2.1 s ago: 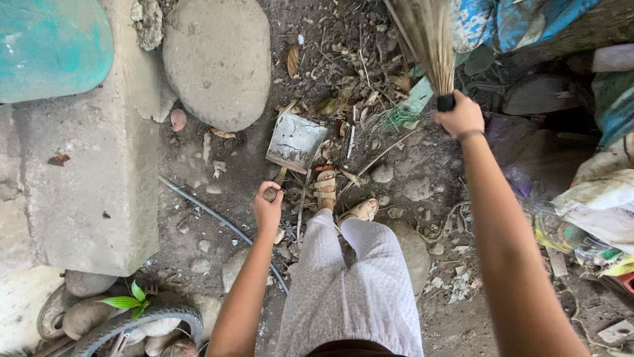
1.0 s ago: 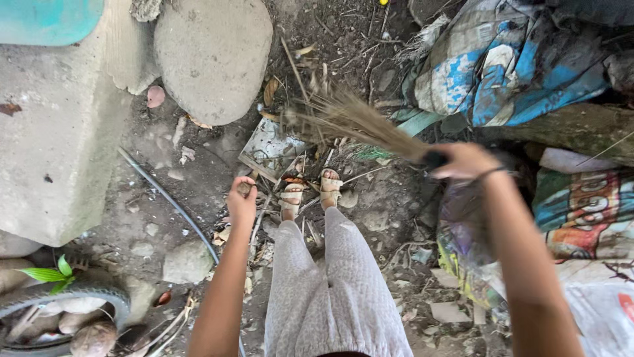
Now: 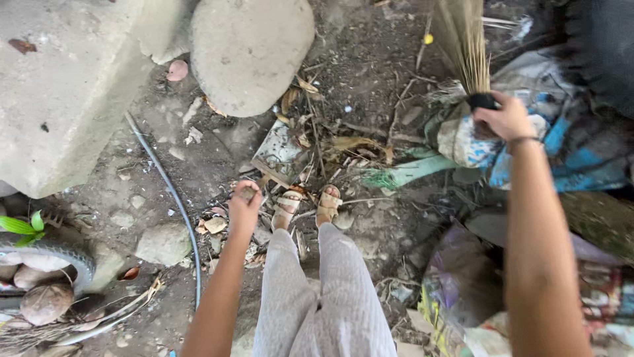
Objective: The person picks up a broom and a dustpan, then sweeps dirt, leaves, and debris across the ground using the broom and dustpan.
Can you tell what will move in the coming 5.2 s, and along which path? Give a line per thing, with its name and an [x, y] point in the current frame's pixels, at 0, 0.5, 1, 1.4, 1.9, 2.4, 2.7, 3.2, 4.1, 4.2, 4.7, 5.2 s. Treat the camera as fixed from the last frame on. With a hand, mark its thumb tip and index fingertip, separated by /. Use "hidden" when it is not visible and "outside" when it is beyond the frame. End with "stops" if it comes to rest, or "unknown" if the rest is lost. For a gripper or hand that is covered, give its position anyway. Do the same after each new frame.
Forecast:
stick broom with black grip: [468, 50] [398, 149] [413, 28] [442, 38] [318, 167] [382, 214] [361, 204] [337, 237] [288, 231] [308, 231] [323, 161] [318, 215]
metal dustpan with wooden handle: [277, 159] [278, 158] [277, 151] [274, 153] [269, 166] [265, 184] [260, 197] [251, 202] [235, 210] [233, 212] stops
pile of dry leaves and twigs: [332, 139] [325, 137] [329, 139] [329, 139] [320, 154] [330, 179] [324, 181] [283, 216] [246, 216] [238, 221] [252, 197] [228, 225]
left hand: [259, 193]/[255, 190] [271, 179]/[267, 175] [274, 175]/[268, 171] [271, 177]/[266, 174] [256, 199]/[250, 198] [236, 220]/[230, 219] [226, 219]/[222, 220] [217, 229]/[212, 229] [205, 213]/[201, 213] [204, 215]/[199, 215] [208, 221]/[202, 220] [213, 216]/[207, 215]
right hand: [478, 115]/[482, 101] [450, 198]/[445, 168] [431, 64]/[437, 53] [464, 85]/[468, 68] [351, 234]/[353, 217] [400, 293]/[409, 264] [331, 249]/[337, 242] [360, 313]/[365, 285] [321, 300]/[325, 271] [345, 298]/[353, 276] [320, 213]/[331, 199] [360, 267]/[357, 242]

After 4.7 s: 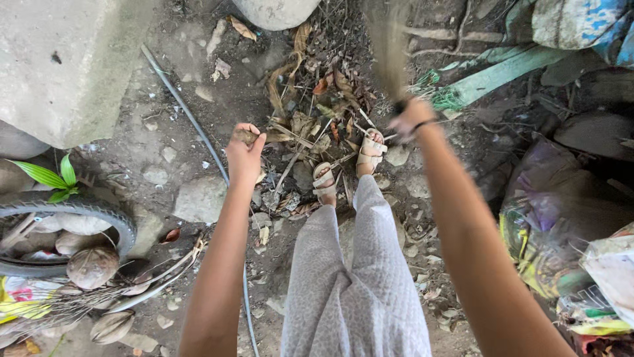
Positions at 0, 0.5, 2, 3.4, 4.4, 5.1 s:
stick broom with black grip: [390, 58] [395, 121] [329, 134] [314, 155] [322, 147] [413, 179]
metal dustpan with wooden handle: [295, 127] [292, 126] [286, 130] [277, 145] [288, 143] [393, 174]
pile of dry leaves and twigs: [315, 99] [304, 115] [293, 113] [289, 128] [300, 126] [430, 161]
left hand: [264, 134]/[256, 134] [269, 126]/[262, 125] [281, 139]/[271, 136] [264, 157]/[257, 155] [290, 170]/[280, 169] [357, 214]/[347, 214]
right hand: [390, 126]/[399, 111] [461, 175]/[450, 148] [375, 198]/[369, 168] [366, 221]/[360, 184] [356, 225]/[358, 192] [420, 281]/[438, 243]

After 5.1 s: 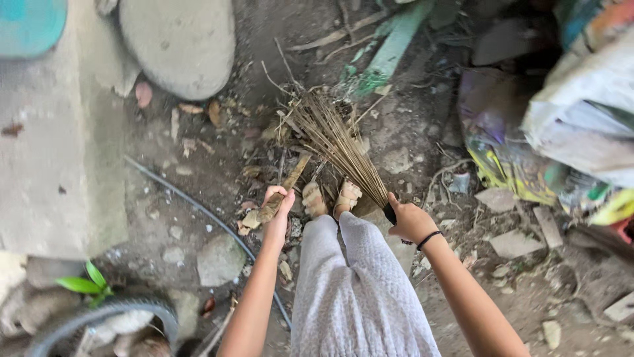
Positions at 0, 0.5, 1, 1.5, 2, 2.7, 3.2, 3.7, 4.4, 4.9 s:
stick broom with black grip: [342, 149] [372, 182] [402, 242] [433, 299] outside outside outside outside outside outside
metal dustpan with wooden handle: [305, 149] [347, 166] [399, 223] [454, 304] outside outside outside outside outside outside
pile of dry leaves and twigs: [305, 121] [379, 157] [459, 252] outside outside outside outside outside outside outside
left hand: [292, 192]/[286, 196] [312, 200]/[303, 201] [354, 235]/[346, 229] [411, 302]/[408, 296] outside outside outside outside outside outside
right hand: [392, 231]/[392, 191] [381, 270]/[396, 234] [372, 321]/[398, 295] outside/[398, 344] outside outside outside outside outside outside

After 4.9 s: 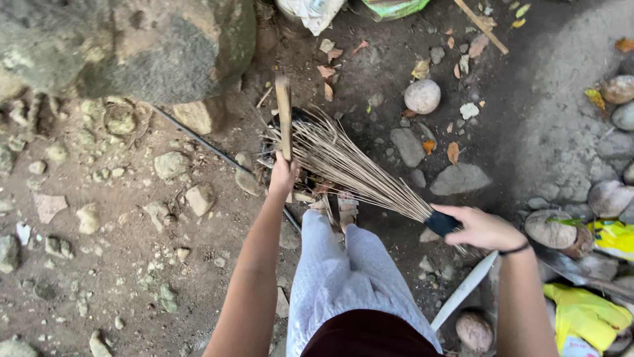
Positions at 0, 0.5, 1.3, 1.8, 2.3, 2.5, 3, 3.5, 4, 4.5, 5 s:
stick broom with black grip: [365, 177] [380, 160] [355, 163] [363, 171] [394, 124] [401, 113] [387, 117] [378, 120] [385, 126] [393, 131] [334, 140]
metal dustpan with wooden handle: [295, 174] [300, 182] [279, 205] [242, 201] [224, 200] [215, 197] [215, 184] [236, 171] [231, 149] [231, 166] [220, 194]
left hand: [295, 159]/[285, 155] [306, 116]/[287, 108] [259, 146]/[247, 143] [191, 179]/[175, 169] [154, 212]/[111, 204] [140, 215]/[98, 205] [144, 198]/[111, 190] [176, 166]/[148, 151] [179, 171]/[165, 167] [178, 185]/[158, 178] [175, 238]/[163, 238]
right hand: [448, 240]/[431, 204] [450, 248]/[438, 212] [418, 202]/[409, 177] [456, 203]/[432, 185] [489, 191]/[465, 176] [486, 189]/[463, 173] [465, 183]/[445, 170] [449, 187]/[431, 174] [451, 194]/[434, 180] [458, 203]/[441, 189] [403, 194]/[388, 180]

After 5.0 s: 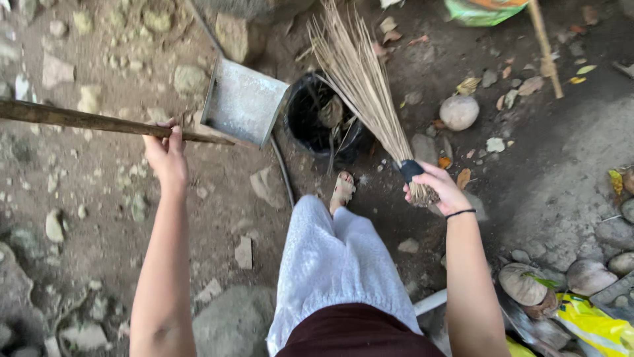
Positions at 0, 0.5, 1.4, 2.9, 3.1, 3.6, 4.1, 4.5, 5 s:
stick broom with black grip: [371, 101] [308, 123] outside outside outside outside outside outside outside
metal dustpan with wooden handle: [238, 107] [212, 198] outside outside outside outside outside outside outside
left hand: [177, 130]/[167, 123] [177, 241]/[167, 241] outside outside outside outside outside outside outside
right hand: [417, 179]/[406, 163] [367, 189]/[353, 172] outside/[519, 346] outside outside outside outside outside outside

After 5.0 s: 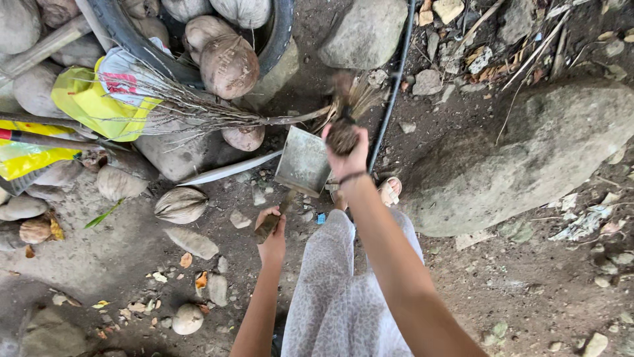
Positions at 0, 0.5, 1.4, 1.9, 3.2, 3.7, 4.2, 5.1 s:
stick broom with black grip: [349, 109] [396, 126] [377, 137] [426, 159] [604, 108] [576, 129] [517, 83] outside
metal dustpan with wooden handle: [302, 168] [306, 157] [331, 155] [342, 152] [498, 26] [490, 28] [481, 10] outside
reddish-brown dry leaf: [342, 82] [407, 58] hidden hidden [524, 1] [524, 1] [524, 1] hidden
left hand: [283, 216]/[278, 214] [284, 206]/[278, 205] [298, 192]/[293, 190] [315, 178]/[310, 173] [446, 81]/[446, 73] [434, 66]/[435, 56] [423, 51]/[421, 40] [389, 41]/[386, 29]
right hand: [354, 129]/[345, 124] [389, 155]/[382, 154] [385, 164]/[384, 164] [446, 179]/[440, 181] [619, 135]/[593, 135] [589, 151]/[568, 156] [541, 113]/[528, 116] [572, 45]/[560, 53]

